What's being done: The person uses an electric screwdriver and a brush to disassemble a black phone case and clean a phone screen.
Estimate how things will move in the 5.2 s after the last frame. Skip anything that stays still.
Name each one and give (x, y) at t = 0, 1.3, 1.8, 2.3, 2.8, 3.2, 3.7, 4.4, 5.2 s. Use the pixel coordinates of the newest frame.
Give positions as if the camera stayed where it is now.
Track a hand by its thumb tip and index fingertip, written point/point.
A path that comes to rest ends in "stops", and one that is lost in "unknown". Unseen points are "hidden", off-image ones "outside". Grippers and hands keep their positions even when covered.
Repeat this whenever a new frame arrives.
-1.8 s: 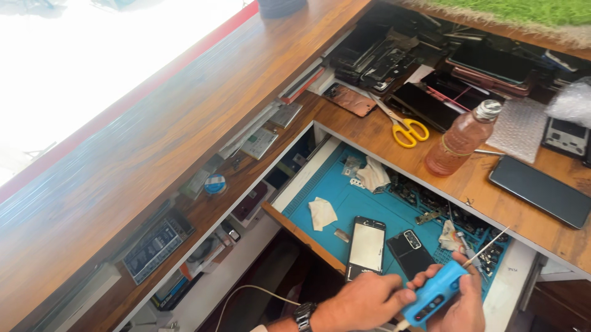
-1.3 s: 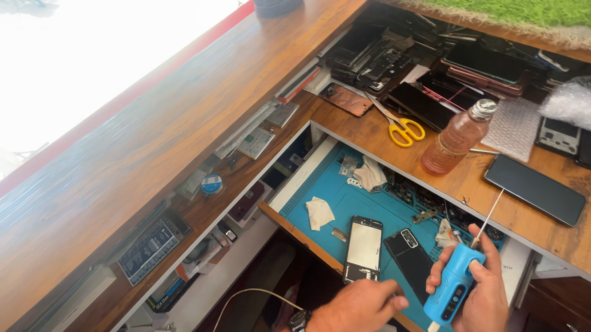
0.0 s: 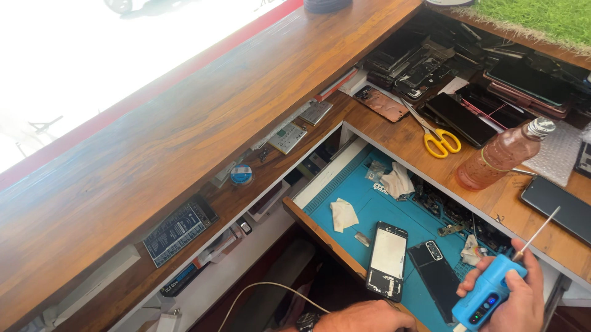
blue corded electric screwdriver: (489, 292) (458, 283) (438, 266) (439, 266) (438, 269) (445, 282) (447, 285) (447, 285) (487, 327)
left hand: outside (438, 329)/(439, 327) (423, 312)/(427, 311) (421, 310)/(423, 310) (421, 314)/(422, 314) (428, 329)/(428, 327) outside/(431, 331) outside (418, 316)/(419, 304)
right hand: (515, 273)/(517, 244) (485, 263)/(476, 241) (436, 277)/(443, 241) (435, 277)/(444, 241) (434, 276)/(445, 240) (465, 264)/(454, 253) (468, 266)/(454, 248) (463, 273)/(458, 242) (503, 314)/(498, 290)

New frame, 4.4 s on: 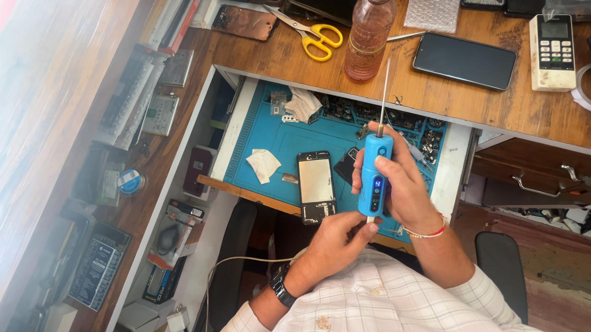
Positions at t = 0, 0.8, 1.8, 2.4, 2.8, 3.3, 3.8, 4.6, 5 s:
blue corded electric screwdriver: (375, 175) (426, 191) (454, 211) (412, 233) (399, 246) (395, 244) (392, 244) stops
black phone back cover: (347, 166) (347, 166) (374, 145) (333, 154) (314, 145) (305, 148) (301, 151) stops
left hand: (375, 227)/(377, 223) (359, 217)/(359, 203) (364, 163)/(355, 155) (321, 138)/(352, 124) (293, 132)/(335, 131) (278, 135)/(323, 128) (271, 136)/(319, 131) (263, 136)/(319, 132) (260, 138)/(313, 127)
right hand: (382, 159)/(371, 127) (436, 173)/(429, 150) (475, 195)/(465, 169) (411, 248)/(390, 203) (399, 261)/(376, 215) (391, 256)/(372, 209) (386, 257)/(369, 211) stops

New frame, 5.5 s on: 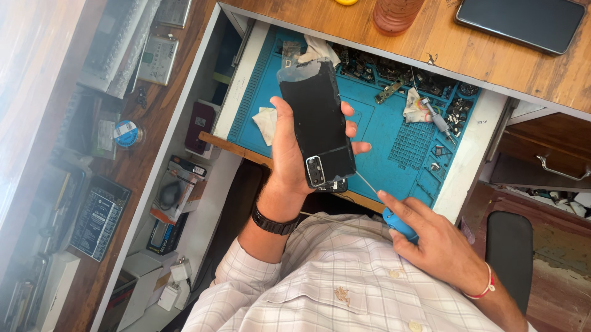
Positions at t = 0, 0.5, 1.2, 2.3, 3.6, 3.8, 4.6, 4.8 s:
blue corded electric screwdriver: (400, 224) (403, 221) (403, 218) (407, 206) (406, 208) (407, 207) (410, 196) (409, 200)
black phone back cover: (317, 124) (327, 128) (334, 135) (342, 141) (339, 142) (340, 143) (346, 148) (344, 148)
left hand: (271, 98)/(333, 93) (285, 97)/(348, 101) (297, 100)/(356, 112) (337, 113)/(370, 112) (340, 129)/(363, 118) (341, 129)/(364, 118) (348, 141)/(367, 118) (346, 138)/(370, 122)
right hand: (391, 236)/(378, 187) (393, 234)/(380, 188) (397, 230)/(381, 187) (399, 214)/(390, 171) (399, 219)/(389, 174) (400, 215)/(391, 172) (400, 204)/(394, 157) (401, 208)/(393, 161)

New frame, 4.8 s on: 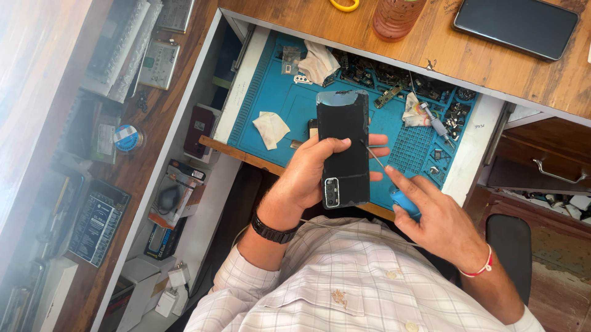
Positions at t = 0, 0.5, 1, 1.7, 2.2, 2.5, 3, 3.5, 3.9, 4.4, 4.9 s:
blue corded electric screwdriver: (405, 203) (404, 200) (406, 198) (407, 192) (410, 190) (411, 188) (415, 186) (416, 181) (417, 190) (411, 203) (401, 211)
black phone back cover: (344, 150) (344, 149) (347, 147) (351, 152) (351, 155) (352, 155) (352, 155) (351, 158) (340, 162) (338, 160) (336, 157)
left hand: (345, 140)/(368, 126) (345, 138)/(373, 129) (348, 135)/(377, 125) (353, 142)/(374, 118) (352, 142)/(375, 114) (352, 141)/(376, 115) (352, 142)/(377, 117) (349, 141)/(376, 115) (336, 146)/(366, 120) (335, 143)/(363, 120) (333, 139)/(359, 117)
right hand: (398, 211)/(389, 165) (395, 208)/(391, 161) (396, 207)/(393, 158) (397, 200)/(398, 152) (396, 198)/(398, 148) (398, 195)/(403, 147) (402, 191)/(407, 147) (404, 186)/(406, 141) (405, 195)/(405, 151) (402, 207)/(399, 163) (392, 217)/(387, 173)

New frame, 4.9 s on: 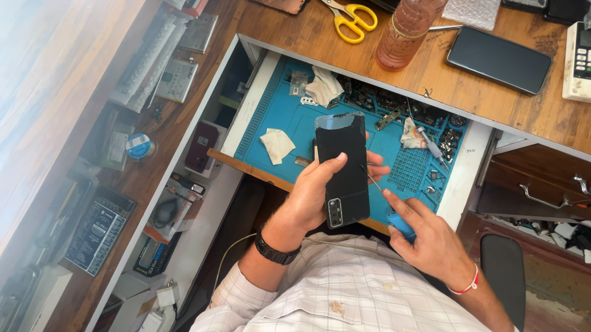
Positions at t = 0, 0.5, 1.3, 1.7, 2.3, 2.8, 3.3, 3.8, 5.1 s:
blue corded electric screwdriver: (401, 226) (398, 224) (409, 209) (410, 208) (409, 210) (408, 213) (410, 208) (413, 207) (401, 218)
black phone back cover: (344, 170) (345, 173) (354, 183) (353, 185) (351, 186) (350, 186) (350, 190) (350, 193) (338, 207)
left hand: (343, 153)/(365, 135) (345, 155)/(367, 136) (357, 169)/(380, 154) (354, 165)/(376, 145) (341, 161)/(365, 128) (336, 159)/(366, 128) (336, 162)/(369, 133) (333, 164)/(371, 139) (333, 166)/(354, 149)
right hand: (393, 232)/(387, 189) (389, 231)/(384, 188) (400, 216)/(397, 172) (401, 215)/(399, 172) (400, 217)/(398, 174) (400, 218)/(396, 175) (400, 215)/(400, 171) (402, 212)/(401, 170) (393, 224)/(386, 184)

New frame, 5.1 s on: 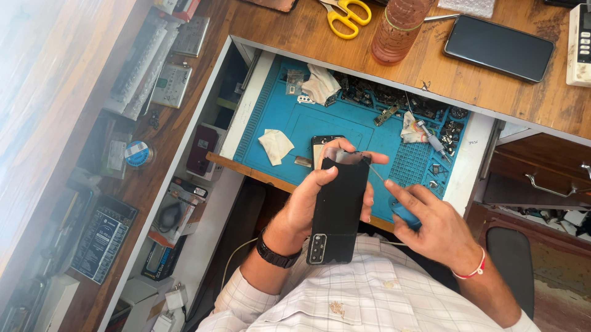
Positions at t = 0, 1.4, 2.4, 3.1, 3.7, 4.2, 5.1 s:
blue corded electric screwdriver: (405, 214) (402, 212) (379, 221) (371, 225) (372, 224) (381, 213) (373, 224)
black phone back cover: (339, 207) (344, 210) (337, 193) stops
left hand: (332, 165)/(354, 146) (352, 183)/(382, 162) (324, 133)/(355, 142) (323, 128)/(354, 129) (327, 130)/(355, 137) (327, 132)/(360, 137) (334, 134)/(361, 136)
right hand: (397, 220)/(389, 179) (396, 219)/(388, 180) (379, 239)/(354, 197) (372, 242)/(343, 207) (373, 241)/(346, 208) (378, 229)/(357, 191) (373, 240)/(344, 205)

